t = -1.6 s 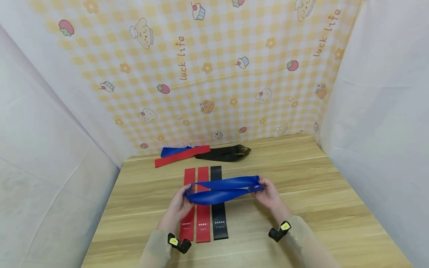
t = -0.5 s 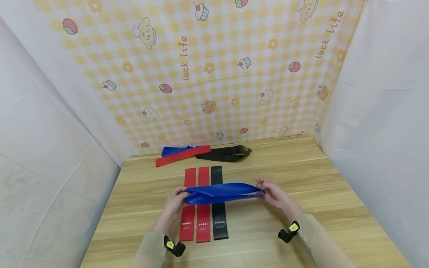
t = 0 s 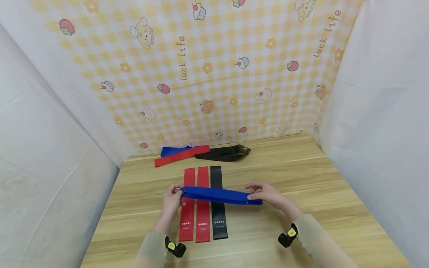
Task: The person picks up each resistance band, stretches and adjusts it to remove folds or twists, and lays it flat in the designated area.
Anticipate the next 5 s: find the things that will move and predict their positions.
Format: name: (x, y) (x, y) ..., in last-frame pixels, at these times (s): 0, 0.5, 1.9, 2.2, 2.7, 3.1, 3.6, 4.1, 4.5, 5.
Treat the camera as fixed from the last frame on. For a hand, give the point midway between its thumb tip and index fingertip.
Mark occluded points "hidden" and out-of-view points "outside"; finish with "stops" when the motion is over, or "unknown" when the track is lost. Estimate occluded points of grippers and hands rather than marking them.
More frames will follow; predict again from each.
blue resistance band: (222, 196) (221, 196) (220, 187) (221, 189) (219, 192) stops
left hand: (180, 191) (182, 193) (180, 191) (175, 192) (170, 193) (167, 194) (172, 195) (175, 194) (176, 186) (179, 191)
right hand: (245, 194) (245, 195) (253, 180) (254, 181) (251, 183) (250, 189) (247, 179) (250, 179) (252, 181) (248, 182)

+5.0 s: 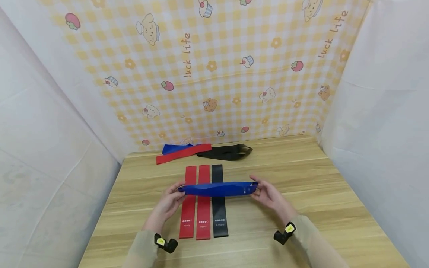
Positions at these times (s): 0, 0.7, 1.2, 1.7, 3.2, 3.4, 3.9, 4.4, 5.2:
blue resistance band: (219, 190) (219, 196) (217, 203) (217, 203) (220, 212) (220, 212) (213, 202) (207, 173) (222, 177)
left hand: (181, 189) (182, 191) (186, 201) (189, 202) (191, 209) (191, 208) (183, 199) (176, 188) (186, 189)
right hand: (250, 181) (250, 189) (244, 193) (242, 199) (245, 214) (246, 215) (240, 187) (229, 151) (233, 148)

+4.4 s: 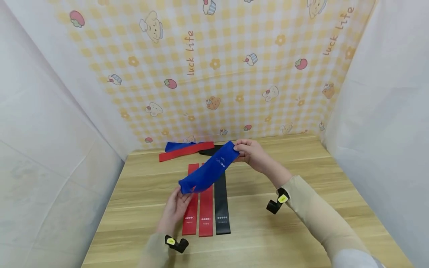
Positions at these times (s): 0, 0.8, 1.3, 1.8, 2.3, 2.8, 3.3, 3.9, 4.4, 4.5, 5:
blue resistance band: (210, 171) (225, 175) (237, 175) (234, 171) (232, 179) (231, 196) (232, 198) (232, 195) (233, 192) stops
left hand: (179, 186) (189, 187) (220, 199) (218, 190) (195, 183) (199, 172) (205, 172) (207, 165) (214, 155) (216, 154) (224, 154)
right hand: (232, 150) (236, 146) (234, 145) (240, 149) (262, 171) (263, 217) (259, 222) (258, 222) (251, 230) (249, 230) (246, 234)

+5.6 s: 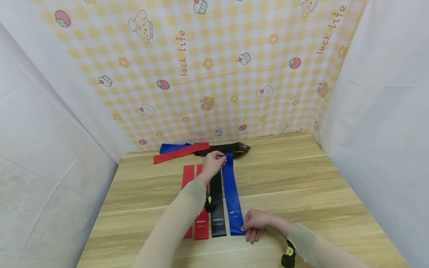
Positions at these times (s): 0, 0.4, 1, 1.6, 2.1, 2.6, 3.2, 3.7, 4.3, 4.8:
left hand: (223, 157) (224, 159) (225, 160) (226, 165) (227, 173) (228, 176) (231, 183) (226, 179) (215, 174) (215, 172)
right hand: (241, 235) (241, 235) (240, 234) (239, 234) (240, 237) (241, 238) (240, 239) (241, 204) (245, 157) (238, 154)

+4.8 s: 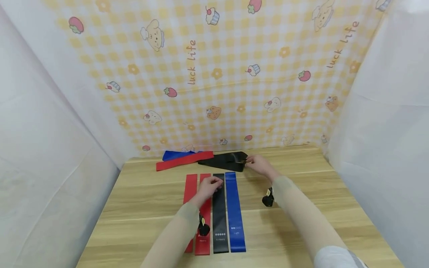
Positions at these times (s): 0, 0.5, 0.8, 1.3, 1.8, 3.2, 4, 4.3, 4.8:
black resistance band: (225, 161) (221, 162) (221, 162) (212, 152) (218, 152) (229, 205) (223, 212) (220, 202) (220, 195)
left hand: (220, 182) (222, 164) (221, 158) (208, 142) (207, 141) (192, 216) (185, 217) (180, 212) (177, 205)
right hand: (244, 164) (228, 165) (219, 162) (218, 150) (213, 137) (253, 193) (258, 203) (263, 197) (258, 195)

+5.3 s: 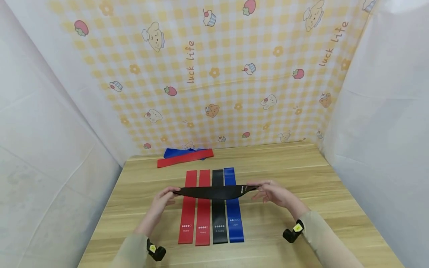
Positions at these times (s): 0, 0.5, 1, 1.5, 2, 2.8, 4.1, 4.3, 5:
black resistance band: (214, 192) (212, 195) (214, 195) (218, 193) (222, 193) (234, 193) (249, 197) stops
left hand: (173, 192) (173, 181) (179, 177) (186, 174) (196, 170) (218, 160) (242, 165) (242, 166) (242, 171)
right hand: (250, 188) (244, 205) (246, 212) (248, 214) (249, 223) (247, 232) (252, 236) stops

